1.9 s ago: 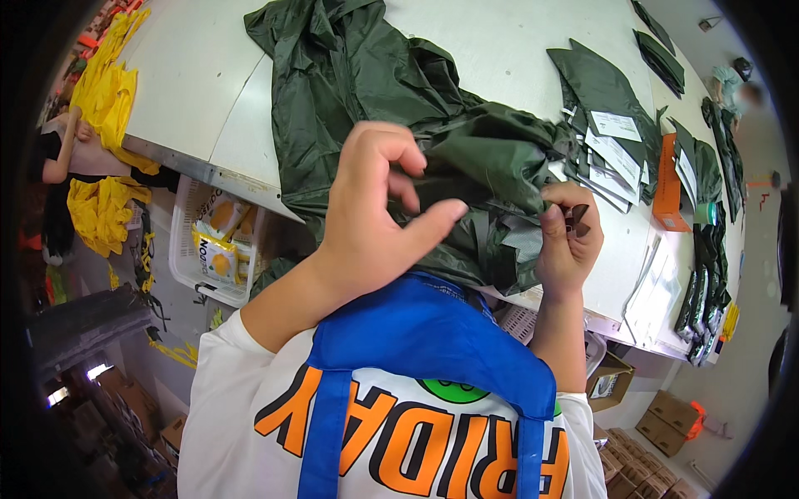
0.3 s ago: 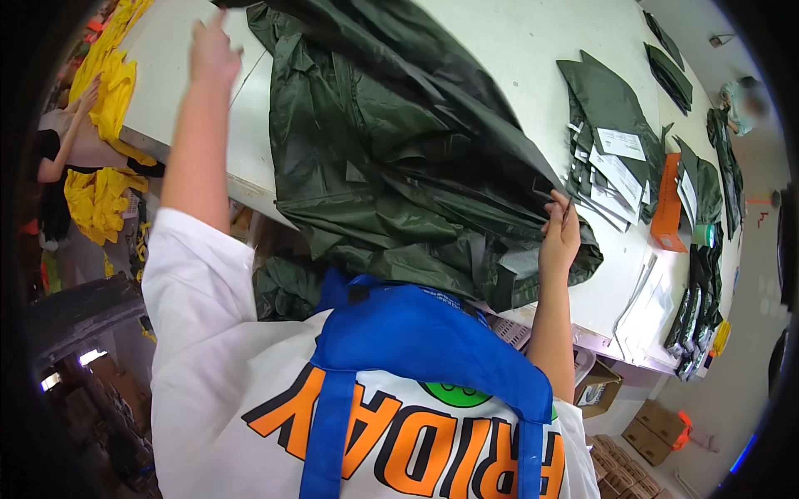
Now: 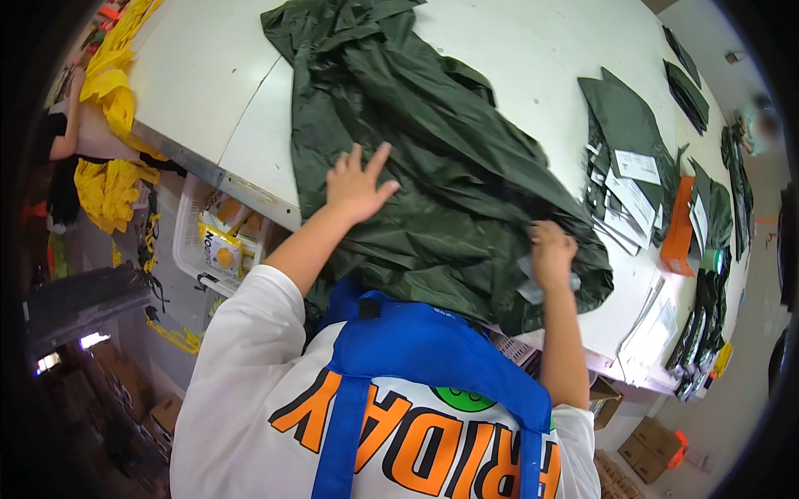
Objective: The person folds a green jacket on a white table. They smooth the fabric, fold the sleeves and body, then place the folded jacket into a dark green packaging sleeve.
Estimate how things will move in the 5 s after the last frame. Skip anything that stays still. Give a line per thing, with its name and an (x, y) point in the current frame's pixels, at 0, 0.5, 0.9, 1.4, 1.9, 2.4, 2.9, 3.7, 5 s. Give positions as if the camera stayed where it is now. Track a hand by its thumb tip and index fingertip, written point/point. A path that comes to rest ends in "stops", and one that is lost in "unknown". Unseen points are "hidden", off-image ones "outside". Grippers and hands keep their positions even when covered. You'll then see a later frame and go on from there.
dark green rain jacket: (424, 175) (450, 172) (442, 160) (451, 163) (441, 151) (443, 152) (458, 132) (425, 161) (405, 182)
small thread snips: hidden hidden hidden (658, 122) (486, 100) (482, 104) (455, 131) (415, 175) (434, 172)
left hand: (394, 187)/(385, 147) (454, 231)/(458, 209) (416, 105)/(409, 86) (453, 130)/(444, 124) (453, 118)/(444, 115) (459, 122)/(452, 111) (306, 79)/(306, 70) (338, 131)/(329, 128) (379, 184)/(372, 179)
right hand: (539, 243)/(537, 231) (585, 208)/(585, 211) (497, 198)/(523, 164) (636, 120)/(638, 116) (470, 118)/(469, 117) (487, 114)/(473, 109) (612, 102)/(605, 93) (415, 185)/(420, 178) (416, 188)/(416, 190)

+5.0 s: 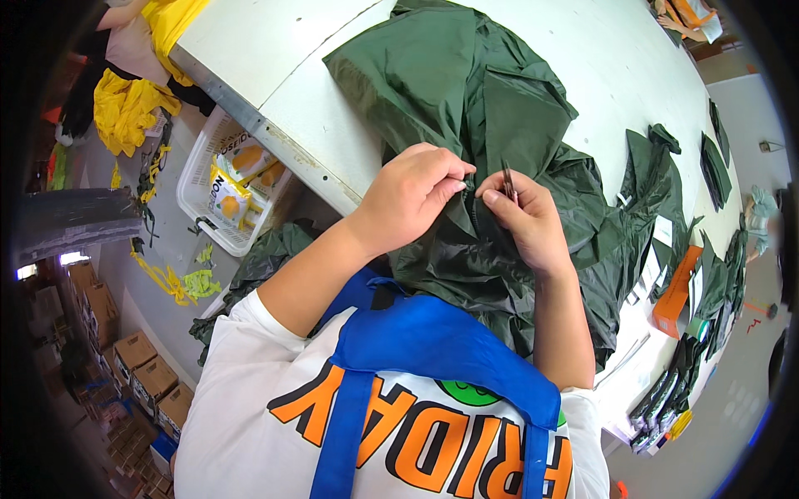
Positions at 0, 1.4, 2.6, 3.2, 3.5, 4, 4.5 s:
dark green rain jacket: (481, 187) (529, 231) (527, 221) (535, 232) (549, 227) (505, 225) (524, 245)
small thread snips: (508, 186) hidden (565, 317) hidden hidden hidden (595, 388)
left hand: (455, 180)/(453, 174) (457, 102)/(460, 105) (477, 117)/(498, 81) (518, 65)/(529, 59) outside (335, 2)/(346, 0) (336, 3)/(345, 4)
right hand: (489, 196)/(485, 196) (587, 302)/(602, 289) (545, 308)/(543, 294) (538, 211)/(535, 216) (581, 348)/(575, 360) (562, 347)/(571, 355) (572, 385)/(582, 372)

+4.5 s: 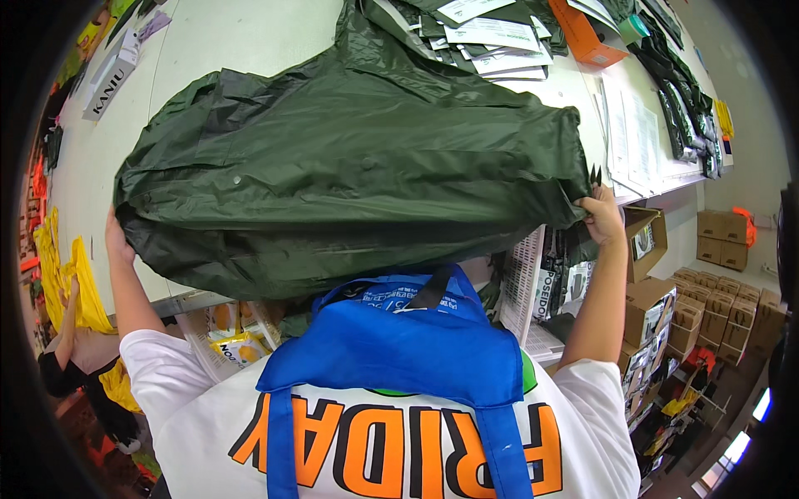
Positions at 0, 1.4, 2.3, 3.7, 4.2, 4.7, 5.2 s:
dark green rain jacket: (356, 168) (361, 176) (362, 169) (311, 197) (269, 215) (239, 236) (220, 237)
small thread snips: (595, 180) (512, 177) (555, 148) hidden hidden hidden (244, 250)
left hand: (124, 204)/(130, 195) (411, 191)/(409, 176) (333, 204)/(327, 197) (244, 243)/(241, 234) (223, 254)/(225, 250) (212, 248)/(204, 246) (213, 268)/(197, 270)
right hand: (571, 201)/(569, 180) (505, 181)/(505, 174) (546, 158)/(552, 154) (409, 183)/(416, 175) (249, 273)/(239, 267) (243, 264)/(231, 260) (230, 259)/(227, 253)

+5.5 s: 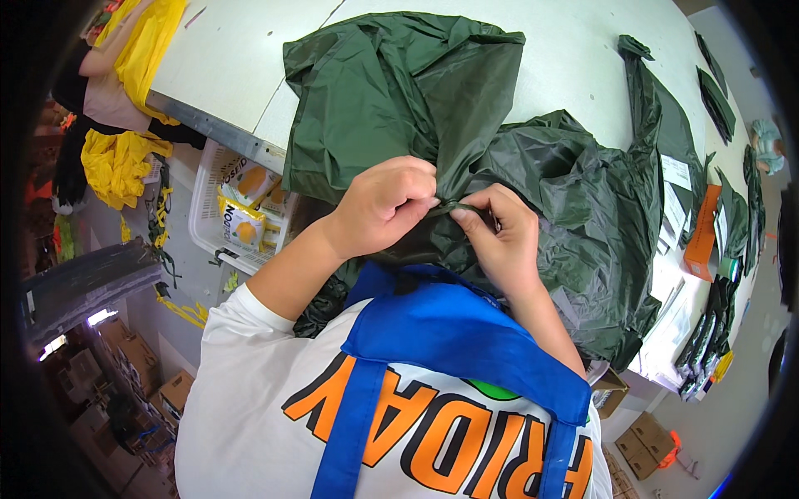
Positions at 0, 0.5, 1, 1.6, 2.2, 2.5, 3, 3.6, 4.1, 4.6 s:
dark green rain jacket: (487, 187) (477, 191) (480, 190) (471, 171) (437, 130) (442, 94) (469, 94) (471, 153) (473, 171) (546, 176)
small thread snips: (492, 222) hidden hidden hidden (533, 47) (549, 33) (590, 63) hidden hidden hidden
left hand: (429, 202)/(425, 199) (348, 181)/(362, 150) (283, 147)/(296, 128) (376, 46)/(339, 23) (329, 46)/(330, 47) (332, 58)/(330, 56) (411, 70)/(404, 51) (369, 62)/(376, 40) (240, 99)/(278, 64) (254, 6)/(258, 8)
right hand: (457, 214)/(465, 209) (561, 208)/(568, 200) (609, 345)/(608, 351) (601, 213)/(605, 203) (522, 42)/(528, 57) (522, 45)/(527, 29) (565, 92)/(557, 45) (641, 176)/(648, 171) (618, 325)/(615, 329) (712, 275)/(707, 269)

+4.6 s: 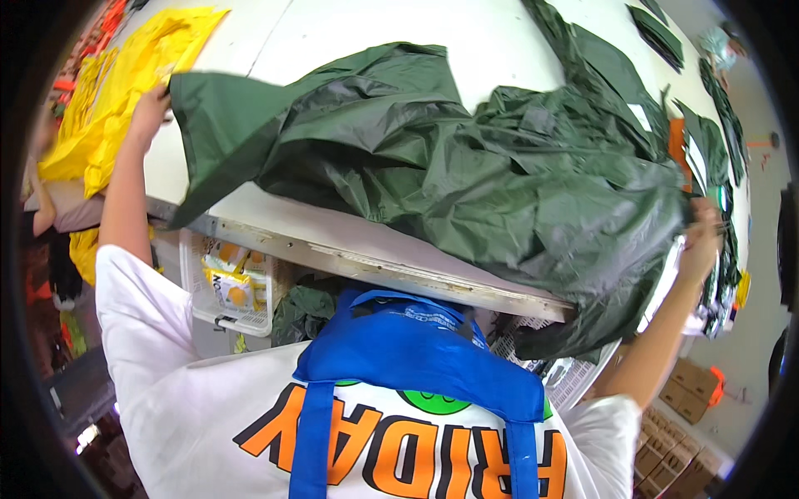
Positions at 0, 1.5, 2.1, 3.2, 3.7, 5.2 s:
dark green rain jacket: (462, 175) (427, 61) (482, 5) (432, 82) (419, 123) (568, 171)

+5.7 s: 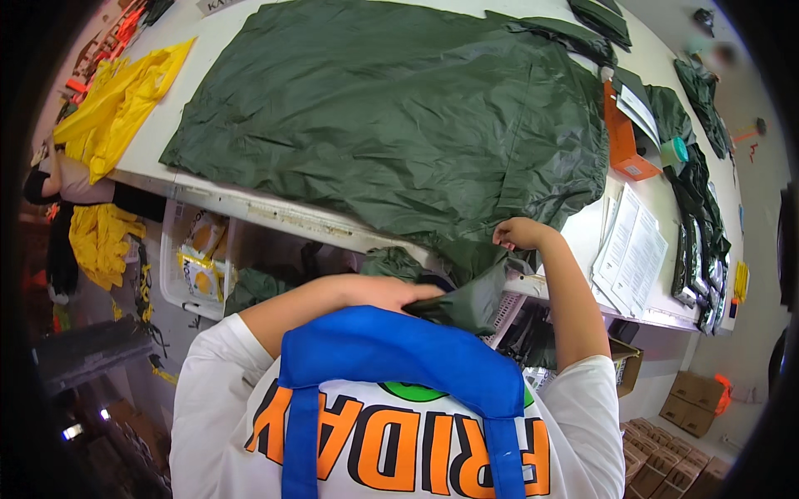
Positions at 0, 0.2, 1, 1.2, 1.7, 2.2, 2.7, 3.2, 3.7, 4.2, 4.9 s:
dark green rain jacket: (399, 125) (395, 124) (395, 124) (382, 132) (348, 126) (341, 116) (345, 122) (364, 131) (363, 130) (350, 136) (350, 136)
left hand: (424, 329)/(447, 300) (405, 274)/(389, 253) (406, 210)/(404, 207) (304, 216)/(281, 208) (252, 158)/(245, 144) (307, 176)/(320, 137) (294, 170)/(306, 148) (245, 155)/(255, 129) (274, 160)/(306, 151) (219, 140)/(213, 130) (198, 128)/(191, 121)
right hand: (501, 238)/(494, 242) (530, 235)/(520, 233) (565, 188)/(569, 189) (524, 187)/(527, 172) (405, 184)/(410, 180) (356, 161)/(362, 140) (392, 151)/(395, 143) (411, 208)/(430, 181) (414, 222)/(426, 192) (424, 219)/(441, 190) (431, 229)/(445, 201)

